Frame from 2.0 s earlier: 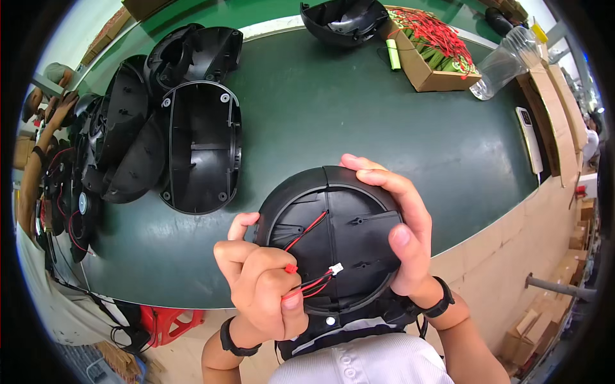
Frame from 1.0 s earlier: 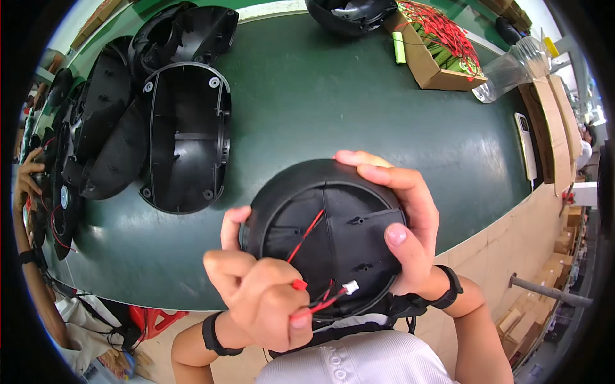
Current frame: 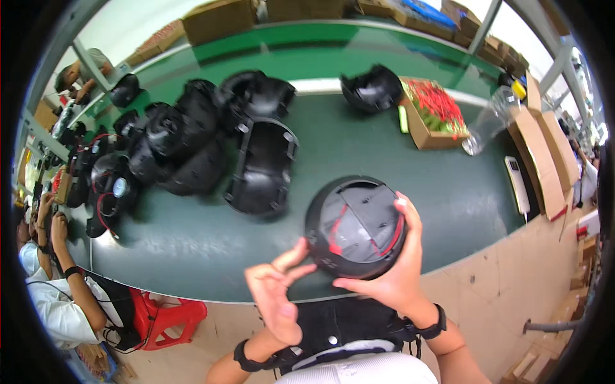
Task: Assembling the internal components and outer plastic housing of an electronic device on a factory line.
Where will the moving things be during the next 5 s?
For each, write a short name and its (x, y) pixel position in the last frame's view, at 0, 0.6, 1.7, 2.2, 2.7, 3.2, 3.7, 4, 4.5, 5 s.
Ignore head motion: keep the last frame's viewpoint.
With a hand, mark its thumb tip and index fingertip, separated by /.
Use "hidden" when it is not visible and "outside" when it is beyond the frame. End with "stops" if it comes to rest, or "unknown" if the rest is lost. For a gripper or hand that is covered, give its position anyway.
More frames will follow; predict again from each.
round black housing with wires: (356, 228) (309, 22) (320, 37) stops
black half shell with speaker: (117, 192) (117, 192) (193, 217) (348, 234) (334, 247) (102, 281) (85, 237) (83, 240) (83, 240) hidden
black half shell with speaker: (99, 219) (99, 219) (99, 219) (99, 219) (99, 219) (99, 219) (99, 219) (108, 214) (184, 260) (281, 280)
left hand: (297, 304)/(285, 271) (157, 267)/(147, 264) (188, 261)/(146, 203) (345, 274)/(328, 207) (336, 290)/(306, 237) (115, 295)/(95, 284) (77, 242)/(59, 246) (128, 240)/(114, 229) (185, 309)/(188, 311) (259, 340)/(241, 321)
right hand: (340, 281)/(400, 201) (306, 38)/(340, 11) (273, 181)/(257, 134) (370, 235)/(365, 206) (364, 237)/(355, 208) (289, 195)/(286, 152) (244, 100)/(260, 75) (254, 102)/(273, 81) (255, 254)/(223, 196) (319, 282)/(319, 234)

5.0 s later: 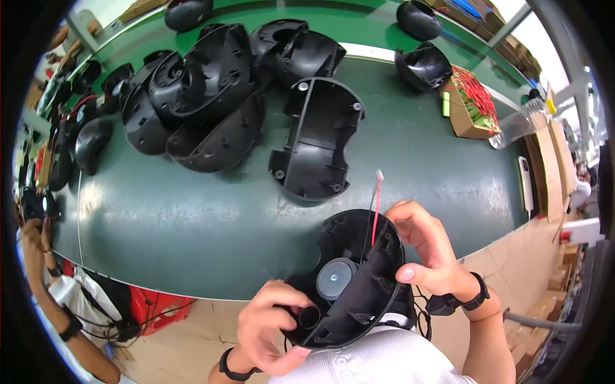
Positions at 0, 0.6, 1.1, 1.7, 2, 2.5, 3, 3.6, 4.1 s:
black half shell with speaker: (348, 278) (345, 258) (367, 245) (379, 240) (382, 235) (386, 232) (384, 240) (392, 237) (402, 233)
left hand: (316, 344)/(296, 328) (349, 284)/(325, 237) (403, 279)/(367, 235) (406, 278)/(403, 252) (415, 282)/(403, 258) (397, 277)/(400, 267) (402, 283)/(397, 271) (409, 281)/(395, 288) (413, 276)/(389, 291)
right hand: (388, 277)/(382, 223) (395, 287)/(393, 259) (430, 272)/(408, 232) (423, 294)/(426, 285) (424, 312)/(427, 299) (412, 236)/(415, 199) (397, 263)/(398, 210) (404, 270)/(405, 216) (463, 109)/(465, 103)

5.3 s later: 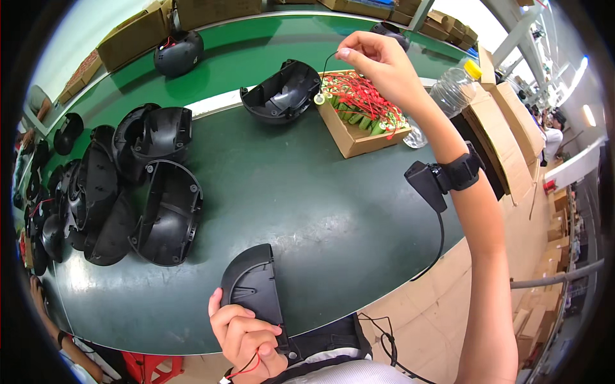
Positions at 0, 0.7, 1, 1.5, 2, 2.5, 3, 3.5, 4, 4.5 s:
black half shell with speaker: (254, 290) (253, 289) (254, 288) (254, 285) (255, 282) (254, 282) (253, 283) (254, 278) (255, 275) (252, 281)
green battery with wires: (320, 98) (324, 112) (322, 113) (326, 95) (336, 60) (338, 69) (332, 86) stops
right hand: (340, 54)/(341, 59) (336, 74)/(334, 83) (334, 71)/(334, 79) (335, 36)/(335, 47) (345, 3)/(342, 13) (350, 18)/(348, 28) (385, 86)/(376, 69) (400, 135)/(401, 126) (409, 101)/(411, 98) (384, 127)/(387, 123)

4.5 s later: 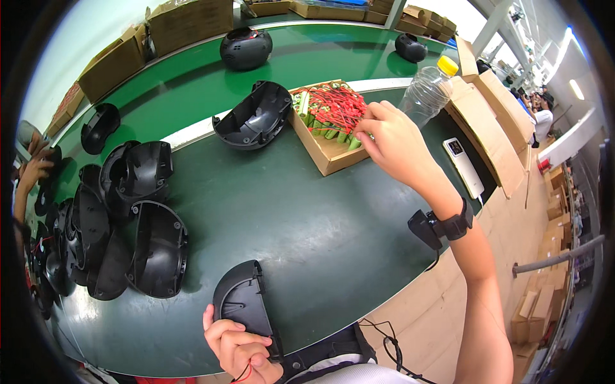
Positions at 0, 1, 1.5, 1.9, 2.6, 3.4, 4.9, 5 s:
black half shell with speaker: (243, 305) (243, 302) (243, 305) (244, 302) (234, 311) (252, 303) (261, 303) (260, 305)
green battery with wires: (356, 142) (347, 121) (294, 232) (282, 260) (270, 290) (284, 288) hidden hidden
left hand: (263, 349)/(266, 348) (258, 345)/(261, 352) (258, 345)/(262, 351) (262, 340)/(265, 347) (219, 357)/(241, 359) (266, 345)/(260, 353) (265, 340)/(263, 347) (266, 340)/(264, 345)
right hand: (362, 138)/(365, 134) (365, 100)/(374, 100) (313, 187)/(331, 188) (318, 258)/(305, 238) (289, 294)/(280, 282) (289, 297)/(293, 289) (317, 289)/(306, 274) (324, 295)/(320, 283)

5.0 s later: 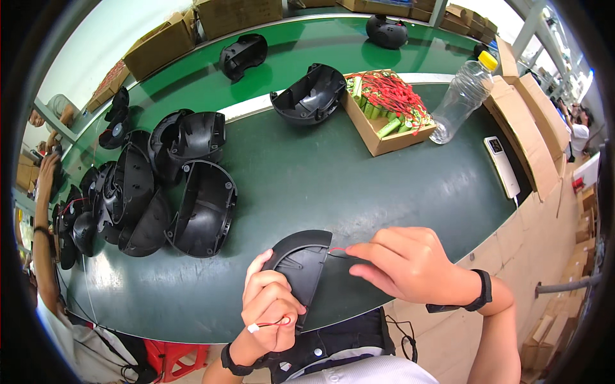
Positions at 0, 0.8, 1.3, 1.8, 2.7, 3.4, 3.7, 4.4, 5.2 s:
black half shell with speaker: (299, 272) (304, 269) (318, 281) (292, 285) (294, 280) stops
empty black half shell: (242, 57) (242, 57) (242, 57) (242, 57) (309, 37) (356, 266) (346, 279) (343, 279) (336, 269)
left hand: (298, 307)/(294, 314) (303, 307)/(319, 281) (313, 318)/(328, 293) (308, 335)/(311, 320) (298, 328)/(308, 313) (314, 318)/(314, 301) (314, 312)/(314, 297) (314, 312)/(318, 296) (309, 313)/(314, 300)
right hand: (364, 268)/(362, 254) (338, 256)/(317, 214) (341, 280)/(320, 245) (325, 273)/(295, 252) (299, 33)/(313, 36) (334, 236)/(346, 232) (327, 208)/(338, 224) (356, 264)/(333, 225) (353, 265)/(328, 225)

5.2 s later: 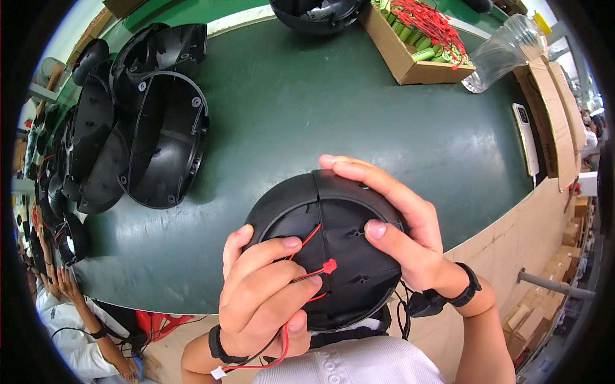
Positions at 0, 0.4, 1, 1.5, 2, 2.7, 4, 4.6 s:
black half shell with speaker: (285, 245) (283, 244) (278, 243) (270, 244) (270, 233) (275, 221) (318, 296) (259, 303)
empty black half shell: (359, 245) (361, 246) (360, 245) (352, 242) (356, 241) (353, 209) (320, 224) (303, 224)
left hand: (306, 301)/(313, 278) (307, 299)/(317, 277) (277, 378)/(150, 289) (277, 264)/(283, 168) (262, 281)/(284, 180) (258, 242)/(251, 134) (322, 336)/(254, 186) (161, 305)/(225, 196)
right hand: (373, 229)/(338, 166) (376, 229)/(343, 164) (383, 211)/(338, 150) (381, 204)/(326, 165) (398, 232)/(334, 187) (335, 306)/(368, 152) (450, 271)/(348, 178) (332, 335)/(349, 157)

